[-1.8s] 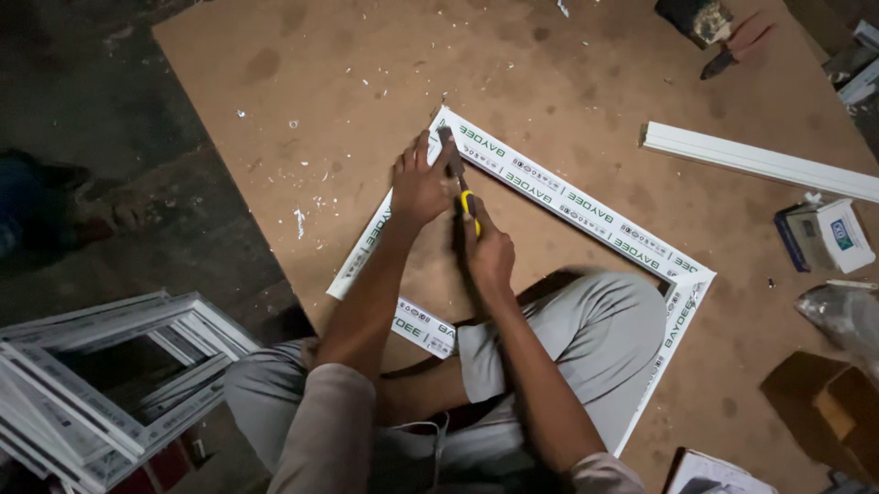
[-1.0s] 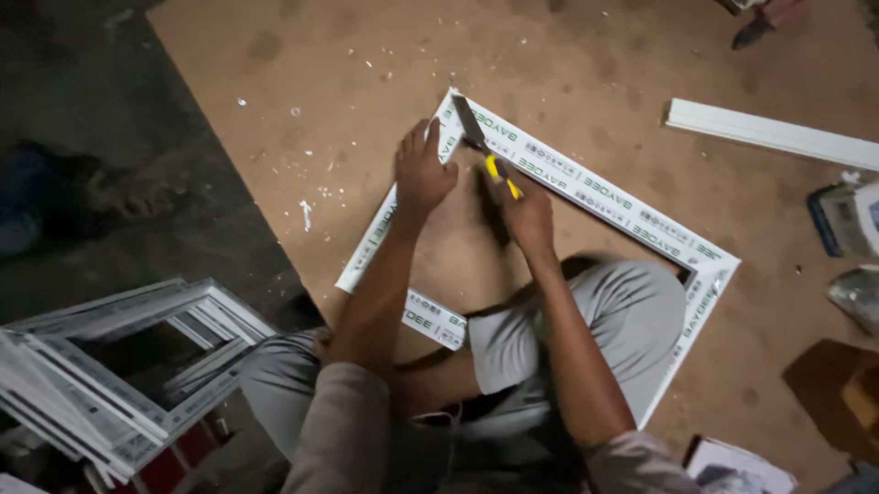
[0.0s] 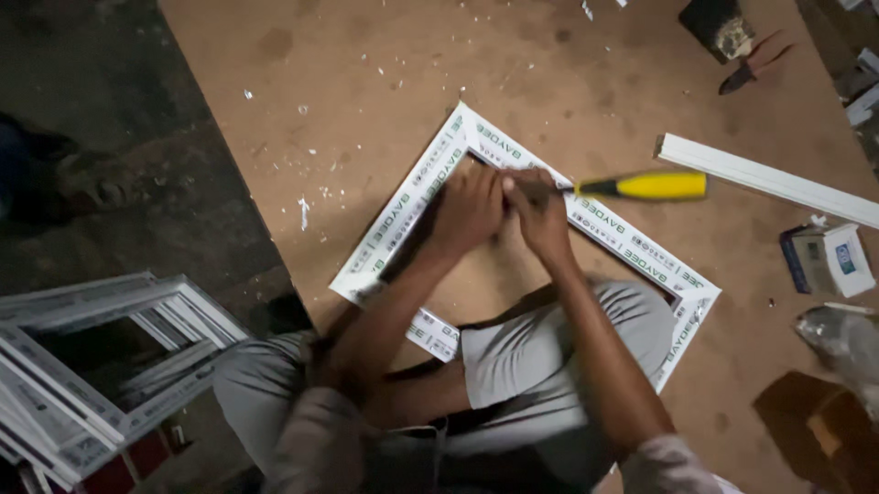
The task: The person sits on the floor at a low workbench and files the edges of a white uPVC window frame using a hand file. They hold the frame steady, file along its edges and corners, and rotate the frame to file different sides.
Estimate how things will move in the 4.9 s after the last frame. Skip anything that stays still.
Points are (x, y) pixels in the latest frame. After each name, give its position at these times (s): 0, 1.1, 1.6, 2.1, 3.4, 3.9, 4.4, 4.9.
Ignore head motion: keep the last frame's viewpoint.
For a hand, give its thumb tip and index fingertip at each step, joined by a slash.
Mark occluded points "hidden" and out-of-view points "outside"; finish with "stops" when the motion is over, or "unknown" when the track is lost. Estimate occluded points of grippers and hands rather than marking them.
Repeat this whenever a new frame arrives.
hand file with yellow and black handle: (597, 188) (528, 59) (528, 78) (596, 129) (625, 126) stops
white uPVC window frame with green lettering: (526, 288) (525, 288) (521, 289) (529, 291) (555, 291) stops
left hand: (494, 193)/(493, 182) (445, 195)/(435, 147) (447, 192)/(436, 142) (453, 166)/(440, 126) (469, 132)/(468, 112) (469, 137)/(464, 113) (465, 133)/(463, 112) (469, 141)/(463, 112)
right hand: (507, 179)/(509, 171) (462, 88)/(464, 103) (457, 104)/(463, 117) (519, 160)/(518, 168) (545, 133)/(537, 133) stops

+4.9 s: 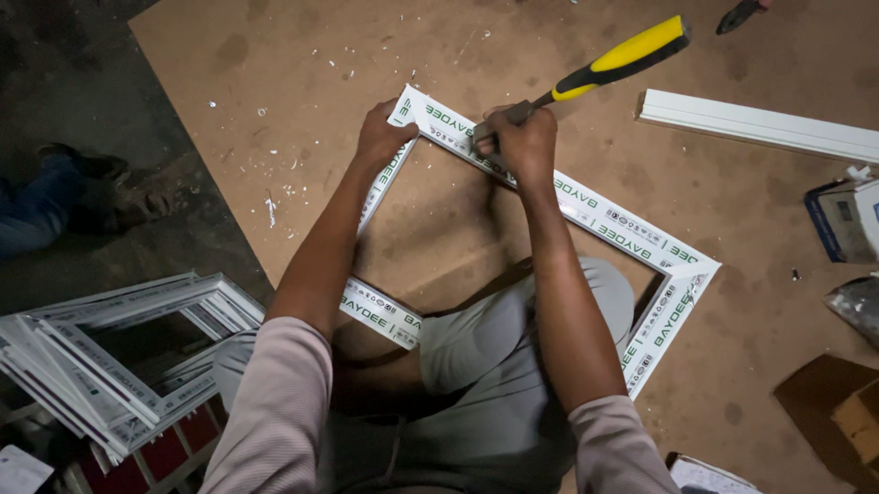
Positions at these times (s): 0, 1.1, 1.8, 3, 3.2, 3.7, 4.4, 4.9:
hand file with yellow and black handle: (575, 84) (567, 86) (570, 84) (606, 129) (597, 127) (579, 95) (530, 94) (511, 103)
white uPVC window frame with green lettering: (512, 273) (514, 274) (514, 278) (510, 268) (510, 268) (510, 268) (474, 259) (484, 258)
left hand: (426, 121)/(420, 90) (426, 122)/(415, 83) (424, 118)/(415, 81) (382, 81)/(378, 72) (344, 58)/(340, 50) (323, 202)/(298, 187) (312, 247)/(299, 244) (322, 240)/(321, 240)
right hand: (487, 105)/(482, 107) (484, 107)/(481, 111) (488, 108)/(484, 112) (541, 72)/(543, 62) (532, 73)/(535, 63) (506, 71)/(505, 61) (475, 90)/(484, 92) (450, 132)/(460, 140)

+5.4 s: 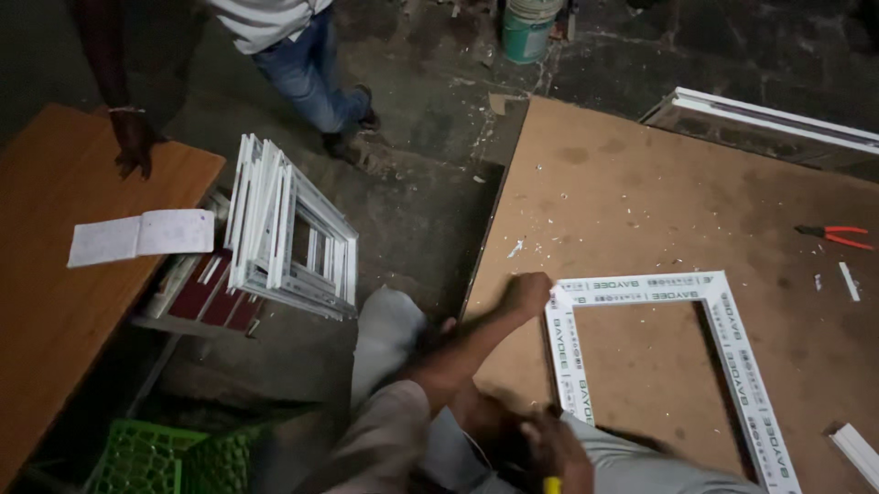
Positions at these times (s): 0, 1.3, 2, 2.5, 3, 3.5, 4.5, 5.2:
hand file with yellow and black handle: (551, 478) (625, 489) (597, 476) (582, 473) (573, 474) stops
white uPVC window frame with green lettering: (669, 401) (668, 434) (671, 435) (671, 441) (663, 446) stops
left hand: (551, 289)/(548, 289) (548, 294)/(546, 289) (543, 294)/(543, 292) (531, 286)/(532, 280) (542, 290)/(533, 289) (534, 283)/(537, 287) (541, 287)/(534, 290) (544, 284)/(539, 291)
right hand: (533, 429)/(539, 406) (585, 437)/(596, 424) (580, 425)/(593, 411) (571, 428)/(579, 407) (564, 429)/(570, 406) stops

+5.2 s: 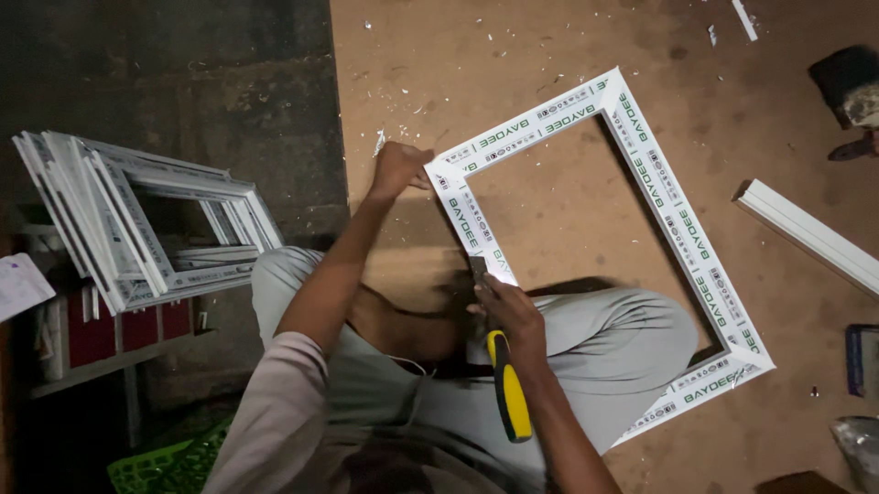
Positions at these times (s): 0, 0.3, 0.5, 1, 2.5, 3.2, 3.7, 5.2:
hand file with yellow and black handle: (497, 346) (501, 341) (503, 339) (558, 270) (535, 212) (527, 216) (530, 213) (509, 211)
white uPVC window frame with green lettering: (599, 268) (601, 266) (598, 263) (584, 259) stops
left hand: (432, 156)/(431, 166) (433, 158)/(435, 162) (417, 161)/(419, 144) (464, 258)/(449, 251) (522, 223)/(515, 181) (515, 230)/(498, 185) (507, 227)/(504, 185) (496, 219)/(479, 174)
right hand: (484, 311)/(475, 287) (484, 301)/(478, 284) (488, 307)/(484, 287) (509, 255)/(502, 253) (559, 232)/(550, 205) (548, 237)/(535, 210) (547, 233)/(537, 208) (533, 231)/(526, 214)

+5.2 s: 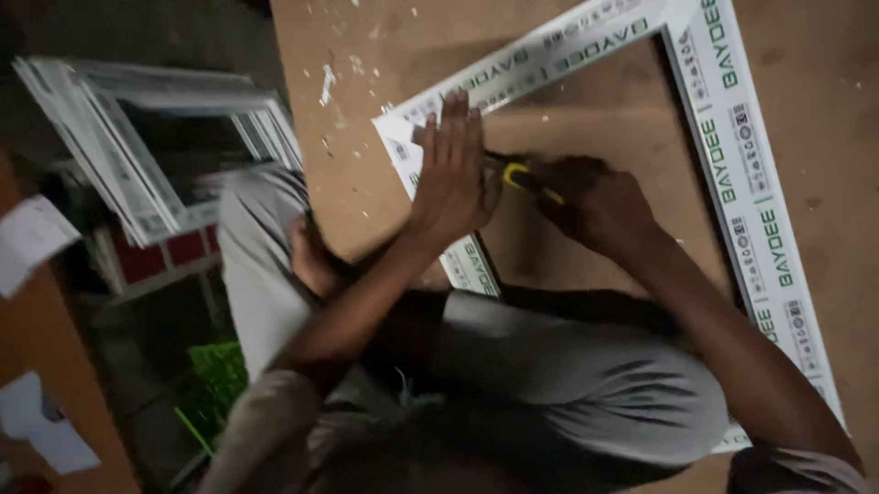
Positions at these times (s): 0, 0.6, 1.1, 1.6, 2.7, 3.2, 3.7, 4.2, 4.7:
hand file with yellow and black handle: (512, 172) (473, 162) (543, 186) (518, 184) (651, 134) (416, 262) (535, 308) (554, 171) (548, 169)
left hand: (497, 179)/(472, 116) (491, 177)/(488, 154) (508, 194)/(510, 133) (510, 192)/(501, 129) (480, 169)/(464, 118) (469, 223)/(424, 170) (469, 201)/(427, 147) (540, 172)/(539, 123) (535, 162)/(528, 114)
right hand: (543, 201)/(535, 177) (497, 187)/(481, 160) (576, 218)/(563, 178) (544, 211)/(530, 165) (668, 185)/(675, 152) (448, 293)/(431, 293) (520, 348)/(531, 326) (573, 194)/(571, 160) (575, 201)/(576, 163)

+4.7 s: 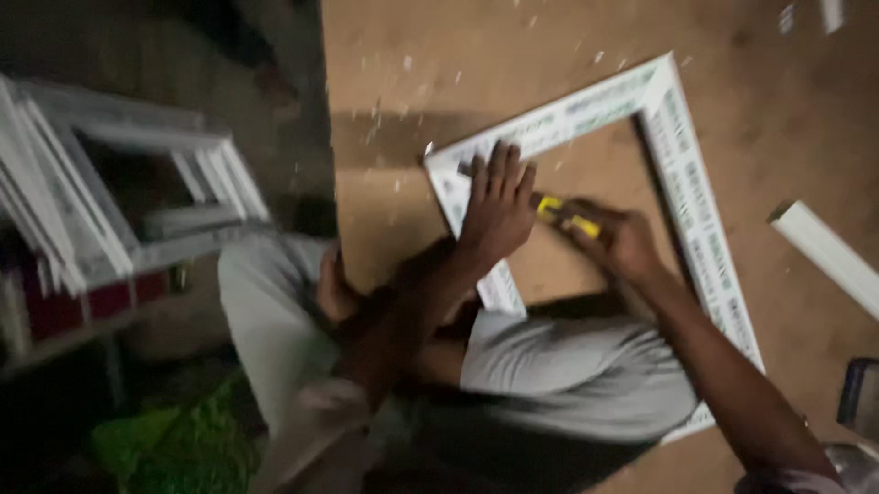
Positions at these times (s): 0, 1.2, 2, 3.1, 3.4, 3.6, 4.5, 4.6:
hand file with yellow and black handle: (547, 206) (523, 199) (509, 197) (646, 493) (779, 411) (790, 426) (751, 389) (794, 402)
left hand: (533, 200)/(529, 164) (520, 216)/(512, 167) (519, 213)/(498, 161) (462, 196)/(456, 142) (379, 200)/(358, 163) (342, 211)/(318, 188) (298, 240)/(295, 233) (299, 237)/(295, 227)
right hand: (571, 229)/(570, 201) (546, 216)/(540, 188) (531, 216)/(526, 185) (615, 477)/(624, 475) (729, 398)/(732, 412) (738, 402)/(735, 413) (734, 410)/(751, 420) (766, 418)/(785, 430)

